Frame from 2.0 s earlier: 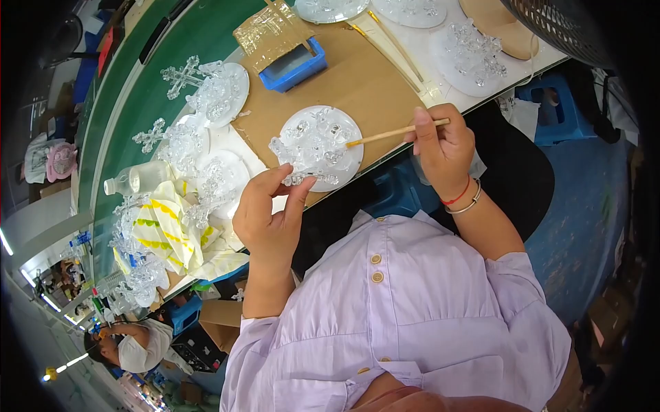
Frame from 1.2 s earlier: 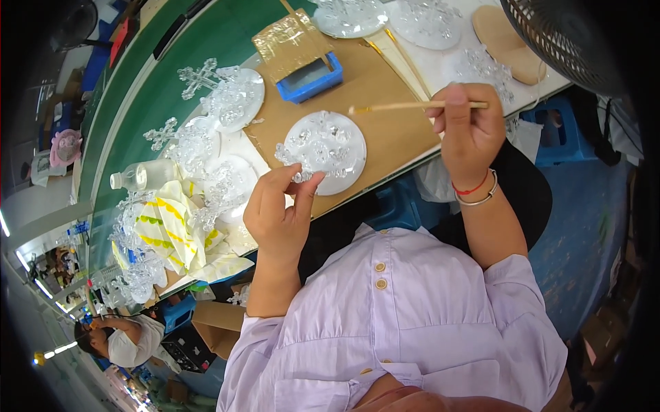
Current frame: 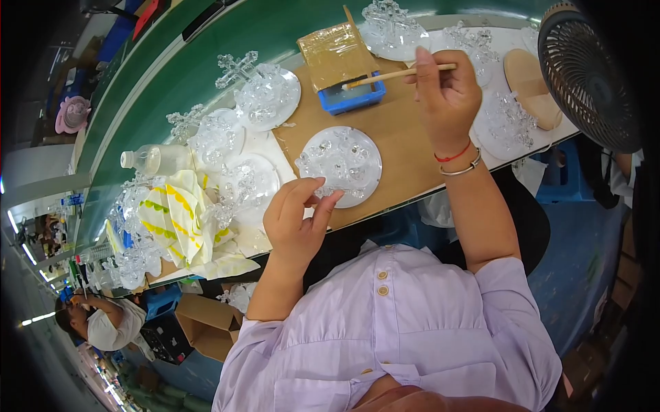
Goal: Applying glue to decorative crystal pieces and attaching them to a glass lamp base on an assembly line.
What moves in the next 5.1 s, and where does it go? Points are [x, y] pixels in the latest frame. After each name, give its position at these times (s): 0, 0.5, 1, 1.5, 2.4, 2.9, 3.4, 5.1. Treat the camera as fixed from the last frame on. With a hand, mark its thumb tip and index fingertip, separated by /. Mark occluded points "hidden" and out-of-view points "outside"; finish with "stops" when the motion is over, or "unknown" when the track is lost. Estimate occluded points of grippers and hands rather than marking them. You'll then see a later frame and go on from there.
wooden glue brush: [400, 74] [435, 152] [425, 154] [422, 156] [420, 163] [413, 181] [402, 192] [413, 171]
left hand: [340, 192]/[321, 181] [333, 190]/[316, 178] [331, 195]/[312, 179] [335, 192]/[320, 181] [341, 188]/[325, 182] [333, 194]/[310, 173] [326, 197]/[307, 177] [353, 216]/[337, 188]
right hand: [420, 57]/[425, 64] [473, 138]/[469, 141] [448, 141]/[450, 145] [439, 145]/[443, 148] [429, 158]/[437, 159] [419, 177]/[426, 181] [409, 192]/[418, 195] [419, 164]/[428, 167]

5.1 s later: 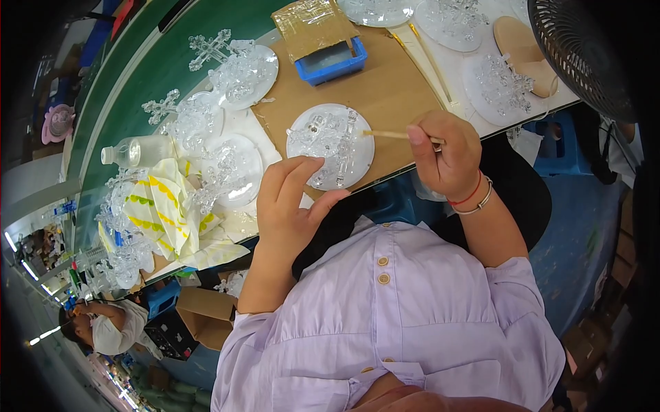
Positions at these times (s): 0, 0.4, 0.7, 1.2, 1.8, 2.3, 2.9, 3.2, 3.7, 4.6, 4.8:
wooden glue brush: [402, 136] [403, 152] [405, 150] [390, 176] [370, 37] [367, 37] [393, 130] [386, 118] [389, 114] [402, 135] [393, 119]
crystal cross lamp on round base: [330, 145] [329, 146] [330, 146] [330, 149] [316, 137] [316, 137] [320, 138] stops
left hand: [342, 190]/[321, 160] [335, 187]/[319, 161] [337, 186]/[322, 163] [335, 181]/[323, 164] [329, 162]/[315, 146] [325, 176]/[311, 161] [316, 169]/[307, 159] [316, 168]/[307, 158] [323, 165]/[313, 157] stops
right hand: [409, 128]/[419, 130] [412, 146]/[419, 147] [413, 147]/[419, 149] [396, 178]/[408, 182] [373, 20]/[387, 18] [367, 23]/[378, 25] [404, 123]/[411, 120] [390, 113]/[399, 111] [392, 107]/[402, 106] [409, 127]/[416, 129] [402, 113]/[408, 112]

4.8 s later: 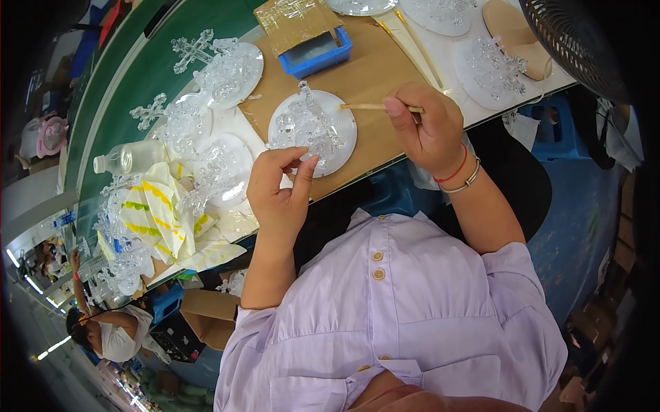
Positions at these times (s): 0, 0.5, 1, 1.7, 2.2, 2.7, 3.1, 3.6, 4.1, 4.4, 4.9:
wooden glue brush: [381, 107] [383, 115] [390, 138] [385, 150] [389, 133] [387, 150] [377, 105] [383, 153] [416, 208] [470, 228] [435, 153]
crystal cross lamp on round base: [311, 130] [312, 129] [316, 133] [316, 134] [315, 135] [315, 134] [318, 133] [316, 142] [312, 150] [329, 146] [334, 140]
left hand: [313, 159]/[302, 151] [314, 159]/[303, 151] [328, 159]/[315, 153] [320, 162]/[315, 149] [319, 163]/[315, 151] [318, 161]/[314, 151] [317, 163]/[313, 152] [286, 114]/[292, 90] [320, 104]/[333, 84] [325, 94]/[326, 83] [314, 107]/[317, 88]
right hand: [390, 100]/[396, 99] [390, 107]/[399, 105] [397, 129]/[405, 129] [393, 149]/[401, 150] [390, 125]/[400, 125] [394, 143]/[404, 143] [376, 100]/[389, 99] [388, 147]/[398, 150] [438, 205]/[444, 204] [494, 241]/[499, 231] [461, 159]/[462, 152]

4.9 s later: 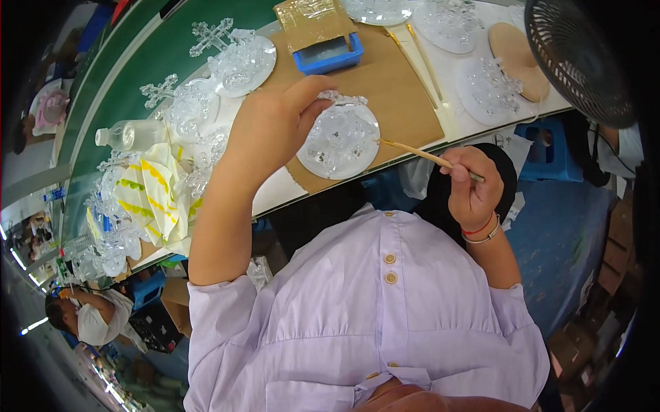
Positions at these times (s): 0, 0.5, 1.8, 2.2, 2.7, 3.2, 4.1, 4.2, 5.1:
wooden glue brush: [431, 158] [410, 151] [467, 126] [447, 104] [441, 96] [430, 75] [340, 40] [338, 40] [336, 38]
crystal cross lamp on round base: [338, 136] [332, 135] hidden outside outside stops
crystal cross lamp on round base: [209, 157] [209, 157] [209, 157] [209, 157] [209, 157] [209, 157] [275, 144] [276, 143] [284, 125]
left hand: [322, 104]/[328, 87] [328, 106]/[333, 91] outside outside outside [201, 51]/[189, 31] [275, 149]/[269, 134] [282, 151]/[275, 133] [271, 117]/[260, 108]
right hand: [454, 164]/[456, 158] [434, 158]/[436, 150] [529, 94]/[516, 100] [513, 92]/[499, 94] [513, 95]/[491, 91] [495, 87]/[480, 79] [351, 35]/[358, 30] [346, 35]/[354, 29] [336, 27]/[347, 27]

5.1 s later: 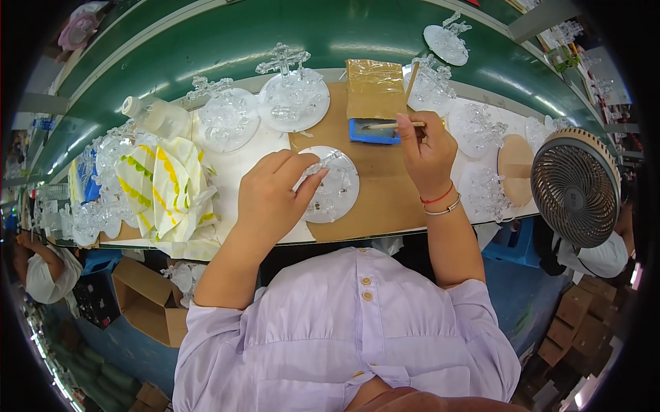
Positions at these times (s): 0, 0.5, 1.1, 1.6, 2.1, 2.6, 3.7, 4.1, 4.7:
wooden glue brush: [395, 126] [429, 141] [401, 220] [367, 212] [354, 192] [353, 200] [329, 204] [338, 169] [368, 186]
left hand: [318, 172]/[313, 162] [322, 161]/[317, 151] [308, 177]/[302, 158] stops
right hand: [400, 118]/[407, 120] [458, 140]/[456, 143] [424, 233]/[426, 224] [381, 233]/[388, 228] [366, 199]/[372, 192] [367, 210]/[370, 207] [336, 222]/[338, 218] [344, 169]/[349, 166] [378, 188]/[384, 188]

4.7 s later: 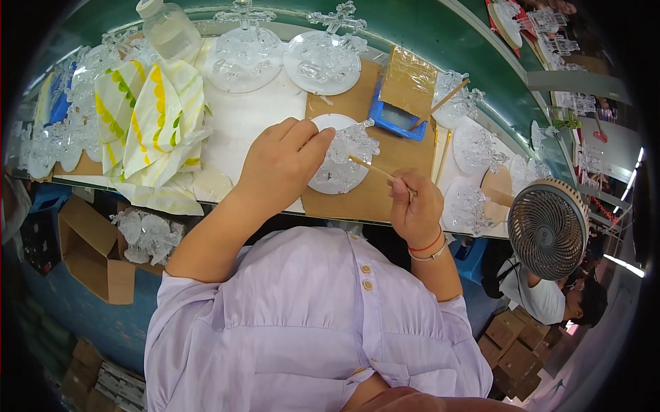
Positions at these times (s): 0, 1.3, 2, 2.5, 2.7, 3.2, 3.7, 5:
wooden glue brush: [383, 173] [405, 162] [409, 152] [398, 146] [410, 142] [403, 146] [427, 181] [439, 174]
right hand: [392, 178]/[398, 179] [419, 159]/[422, 162] [428, 145]/[422, 150] [414, 138]/[411, 141] [423, 134]/[420, 138] [412, 147]/[416, 147] [447, 188]/[443, 186] [449, 184]/[451, 185]

